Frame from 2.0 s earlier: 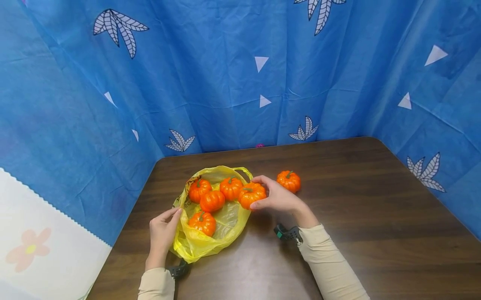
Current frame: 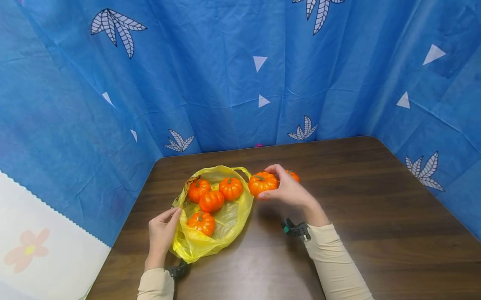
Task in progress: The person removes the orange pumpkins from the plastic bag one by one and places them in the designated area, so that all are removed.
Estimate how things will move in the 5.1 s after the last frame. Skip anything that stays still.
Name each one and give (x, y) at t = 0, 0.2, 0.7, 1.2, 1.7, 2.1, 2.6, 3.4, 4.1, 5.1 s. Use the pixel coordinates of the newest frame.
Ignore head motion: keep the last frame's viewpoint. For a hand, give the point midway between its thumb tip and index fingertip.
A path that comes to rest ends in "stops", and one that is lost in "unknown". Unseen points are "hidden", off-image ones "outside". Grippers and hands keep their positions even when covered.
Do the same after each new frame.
small orange pumpkin: (263, 185) (264, 184) (266, 183) (268, 183) (270, 181) (274, 179) (278, 177) (286, 173) (295, 169) (306, 168)
right hand: (261, 184) (262, 184) (264, 183) (266, 182) (269, 181) (273, 178) (276, 176) (286, 169) (295, 165) (307, 164)

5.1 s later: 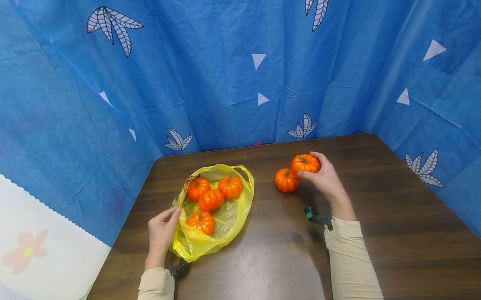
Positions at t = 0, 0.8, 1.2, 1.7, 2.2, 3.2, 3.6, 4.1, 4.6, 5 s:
small orange pumpkin: (306, 166) (311, 170) (315, 172) (314, 175) (315, 176) stops
right hand: (307, 162) (313, 166) (316, 170) (316, 173) (319, 174) (318, 177) stops

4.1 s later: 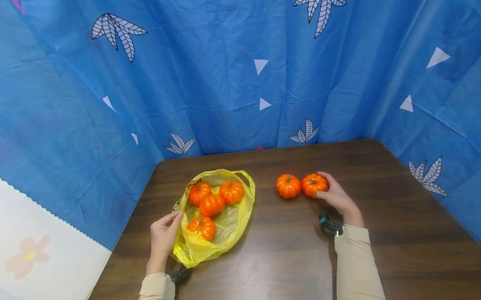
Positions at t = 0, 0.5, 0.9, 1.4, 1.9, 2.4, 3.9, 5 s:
right hand: (317, 183) (316, 184) (317, 183) (326, 178) (319, 168) (300, 170) (243, 195) (218, 203)

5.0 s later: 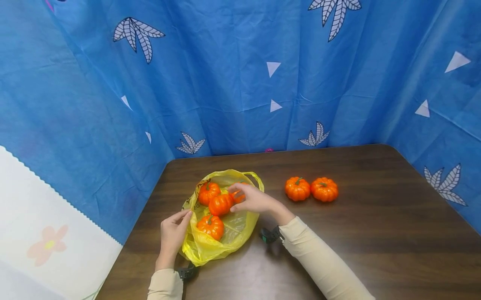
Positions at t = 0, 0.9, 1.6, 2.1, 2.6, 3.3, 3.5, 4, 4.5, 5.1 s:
small orange pumpkin: (220, 205) (220, 205) (220, 206) (219, 205) (220, 205) (226, 203) (228, 203) (235, 201) (239, 199) (245, 196)
right hand: (228, 202) (220, 206) (219, 206) (219, 207) (222, 205) (229, 204) (230, 204) (237, 203) (241, 198) (250, 195)

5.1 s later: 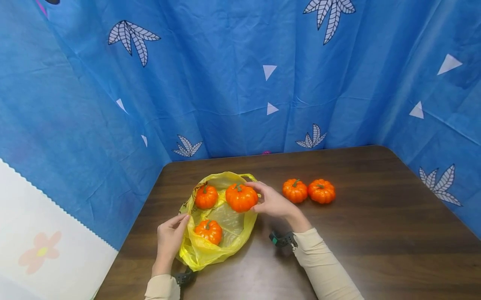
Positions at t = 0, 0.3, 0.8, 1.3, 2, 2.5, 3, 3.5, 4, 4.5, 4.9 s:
small orange pumpkin: (243, 198) (252, 192) (261, 186) (269, 181) (286, 175) (298, 172) (309, 173) (319, 173) (335, 175) (342, 177) (348, 180)
right hand: (247, 197) (255, 191) (264, 185) (272, 181) (290, 176) (302, 173) (314, 172) (324, 172) (340, 173) (350, 175) (356, 179)

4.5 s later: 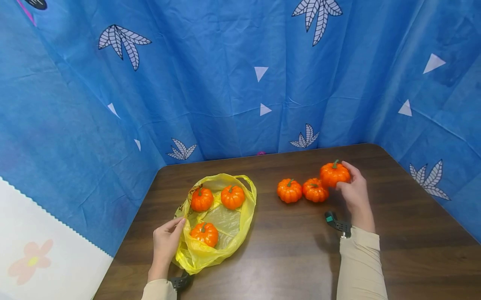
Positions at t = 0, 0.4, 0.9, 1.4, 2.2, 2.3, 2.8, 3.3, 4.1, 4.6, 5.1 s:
small orange pumpkin: (334, 175) (340, 178) (344, 183) (344, 186) (343, 189) stops
right hand: (342, 173) (349, 176) (353, 181) (353, 185) (350, 186) (351, 185) (341, 173) (299, 170) (240, 198) (225, 210) (212, 225)

